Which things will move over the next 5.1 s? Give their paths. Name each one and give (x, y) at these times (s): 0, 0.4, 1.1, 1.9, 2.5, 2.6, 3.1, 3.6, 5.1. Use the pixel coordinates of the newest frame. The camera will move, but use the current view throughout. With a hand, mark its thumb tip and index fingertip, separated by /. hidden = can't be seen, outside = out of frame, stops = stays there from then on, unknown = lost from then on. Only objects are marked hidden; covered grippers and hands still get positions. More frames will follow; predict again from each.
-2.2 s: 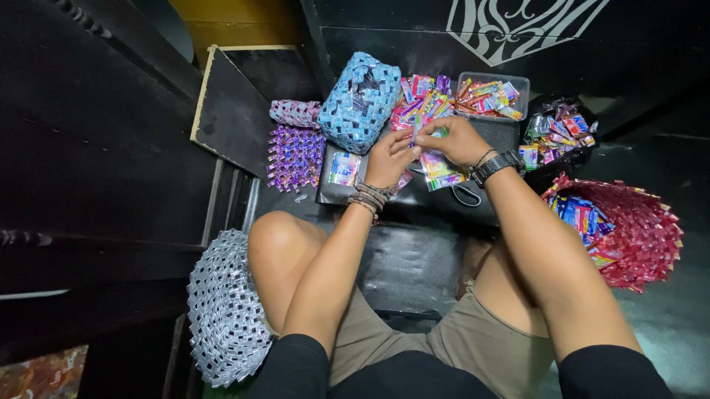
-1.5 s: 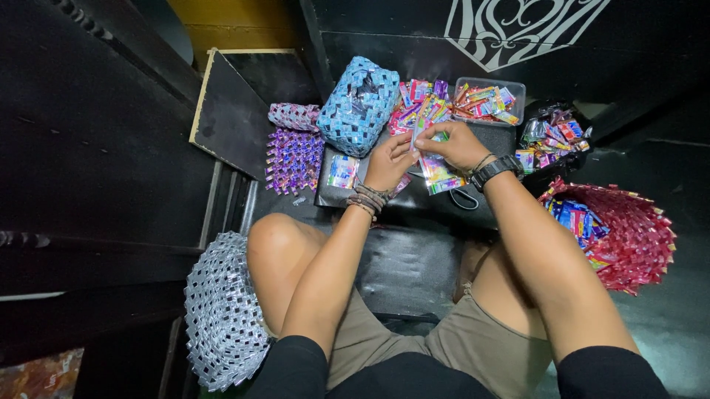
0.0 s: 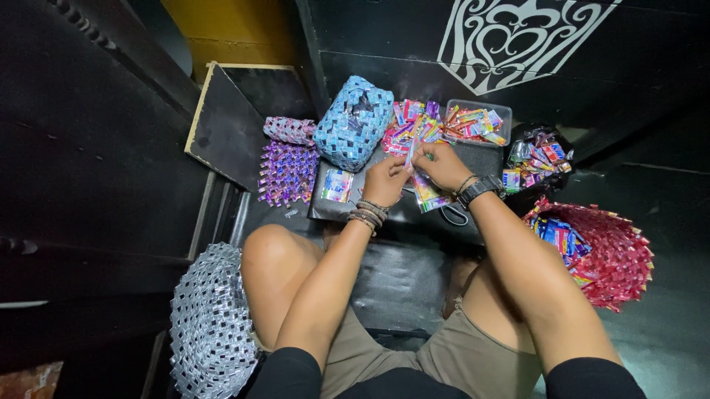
rainbow-coloured detergent sachet: (429, 193) (430, 192) (436, 186) (426, 194) (471, 189) (468, 191) (456, 200) (432, 189) (420, 149)
pink and lilac sachet: (410, 153) (414, 150) (396, 146) (370, 165) (320, 181) (334, 190) (354, 190) hidden (339, 185)
pink and lilac sachet: (414, 151) (418, 148) (406, 148) (402, 167) (446, 157) (444, 158) (428, 167) (375, 160) hidden
left hand: (412, 167)/(405, 157) (411, 165)/(410, 161) (405, 159)/(396, 167) (355, 161)/(357, 177) (307, 185)/(312, 195) (329, 194)/(326, 199) (354, 189)/(345, 200) (371, 168)/(367, 165) (400, 172)/(394, 163)
right hand: (412, 157)/(412, 161) (408, 158)/(409, 161) (411, 149)/(413, 154) (406, 160)/(409, 160) (454, 152)/(461, 155) (451, 154)/(458, 155) (430, 164)/(438, 164) (410, 162)/(408, 162) (426, 136)/(425, 115)

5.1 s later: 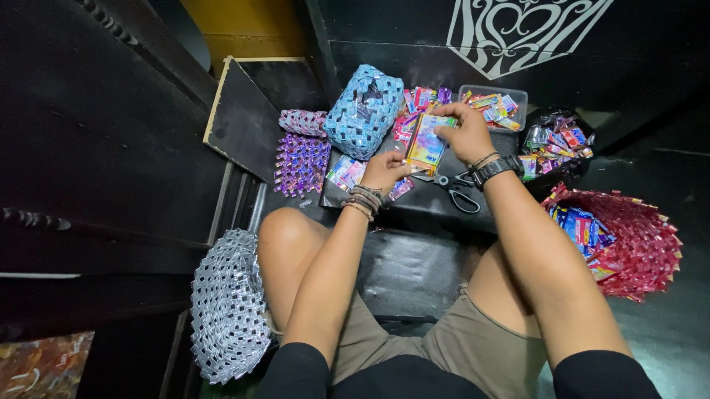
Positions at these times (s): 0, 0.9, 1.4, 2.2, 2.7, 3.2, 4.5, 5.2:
rainbow-coloured detergent sachet: (429, 142) (384, 130) (400, 137) (390, 166) (384, 151) stops
left hand: (411, 166)/(404, 157) (394, 155)/(393, 154) (401, 165)/(397, 168) (380, 172)/(372, 169) (330, 114)/(329, 108) (326, 151)/(323, 147) (313, 208)/(300, 198) (302, 204)/(279, 207)
right hand: (435, 129)/(434, 107) (393, 149)/(396, 147) (409, 164)/(407, 162) (449, 164)/(463, 163) (478, 158)/(490, 156) (467, 163)/(477, 159) (465, 193)/(471, 186) (447, 182)/(456, 176)

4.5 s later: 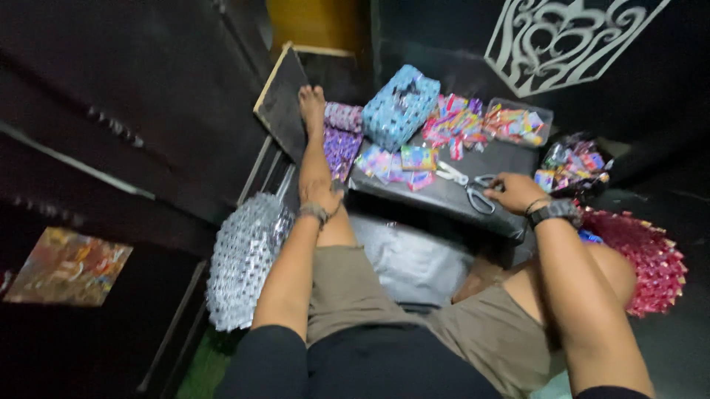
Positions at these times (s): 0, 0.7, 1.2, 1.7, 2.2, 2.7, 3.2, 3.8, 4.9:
black-handled scissors: (467, 183) (467, 183) (467, 183) (467, 183) (467, 183) (467, 183) (467, 183) (467, 183) (492, 95)
left hand: (341, 190)/(330, 181) (330, 186)/(307, 188) (336, 181)/(319, 198) (373, 153)/(360, 138) (438, 143)/(437, 126) (445, 151)/(443, 138) (438, 149)/(437, 138) (436, 153)/(433, 143) (430, 158)/(426, 149)
right hand: (484, 192)/(490, 188) (468, 182)/(477, 180) (475, 182)/(484, 179) (476, 171)/(483, 168) (448, 161)/(457, 132) (472, 193)/(481, 173) (486, 200)/(497, 181) (488, 202)/(500, 187) (491, 167)/(493, 144)

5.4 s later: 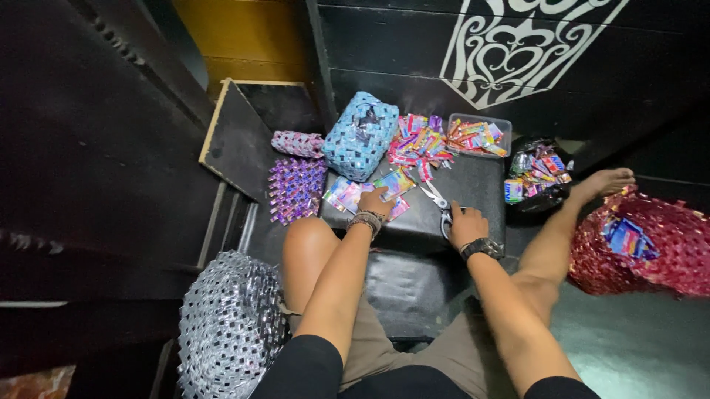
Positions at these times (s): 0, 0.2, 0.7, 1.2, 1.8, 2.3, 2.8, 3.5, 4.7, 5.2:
black-handled scissors: (444, 209) (445, 211) (446, 210) (445, 218) (452, 207) (444, 179) (439, 169) (452, 162) (458, 171) (470, 151)
rainbow-coloured detergent sachet: (394, 183) (399, 185) (402, 180) (401, 186) (424, 153) (415, 186) (408, 181) (408, 183) (414, 176) (421, 157)
left hand: (394, 200)/(386, 190) (397, 196)/(386, 188) (398, 196)/(396, 187) (395, 197)/(398, 192) (408, 165)/(403, 146) (404, 179)/(402, 177) (406, 181)/(401, 181) (403, 176)/(403, 178) (394, 178)/(392, 180) (397, 153)/(400, 157)
right hand: (451, 228)/(455, 204) (450, 233)/(456, 206) (434, 222)/(454, 217) (433, 226)/(449, 222) (446, 219)/(451, 205) (428, 184)/(450, 169) (425, 184)/(443, 169) (429, 177)/(444, 163) (439, 168)/(458, 156) (452, 146)/(444, 145)

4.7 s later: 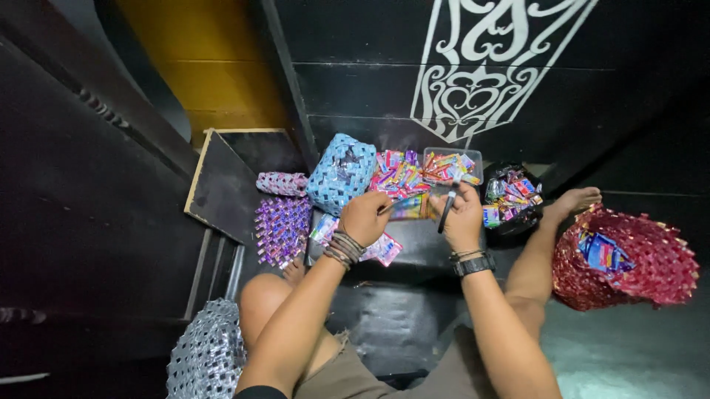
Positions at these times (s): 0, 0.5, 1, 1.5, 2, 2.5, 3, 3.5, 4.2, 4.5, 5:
black-handled scissors: (451, 197) (460, 177) (463, 163) (457, 165) (447, 169) (450, 172) (433, 237) (430, 231) stops
rainbow-coloured detergent sachet: (408, 206) (413, 187) (406, 182) (409, 192) (401, 185) (389, 179) (381, 174) (390, 183) (392, 185) (392, 185) (397, 190)
left hand: (389, 211)/(387, 213) (390, 187)/(393, 191) (380, 181)/(379, 173) (412, 194)/(403, 201) (398, 185)/(392, 200) (387, 177)/(385, 188) (384, 175)/(380, 185) (391, 184)/(389, 194) (396, 186)/(393, 195) stops
right hand: (432, 198)/(450, 184) (443, 176)/(436, 176) (434, 176)/(440, 166) (431, 183)/(448, 161) (420, 189)/(437, 170) (427, 187)/(443, 169) (425, 257)/(422, 234) (419, 248)/(418, 224) stops

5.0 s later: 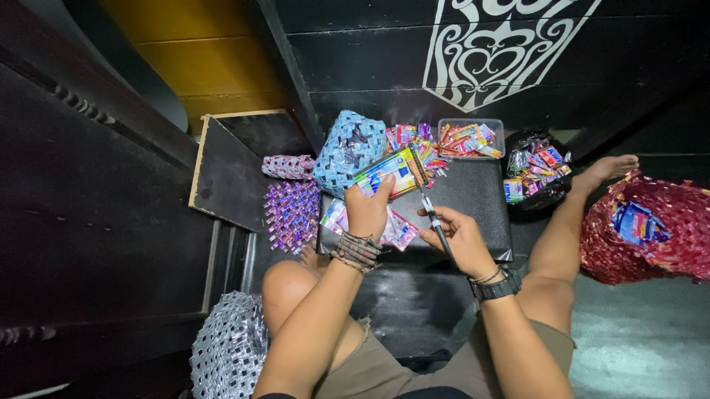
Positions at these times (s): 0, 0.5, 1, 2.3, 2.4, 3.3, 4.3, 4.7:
black-handled scissors: (430, 211) (432, 208) (433, 203) (442, 220) (445, 220) (439, 241) stops
rainbow-coloured detergent sachet: (390, 175) (396, 177) (398, 179) (391, 169) (393, 171) (412, 195) stops
left hand: (394, 175)/(391, 184) (396, 180)/(393, 192) (402, 180)/(397, 195) (398, 164)/(394, 176) (397, 162)/(395, 173) (409, 180)/(408, 171) (417, 186)/(402, 196) (418, 189)/(405, 198)
right hand: (420, 232)/(420, 212) (420, 228)/(421, 210) (421, 224)/(422, 206) (442, 238)/(456, 220) (445, 241)/(459, 216) (423, 179)/(431, 196) (426, 195)/(423, 172) (424, 195)/(420, 175)

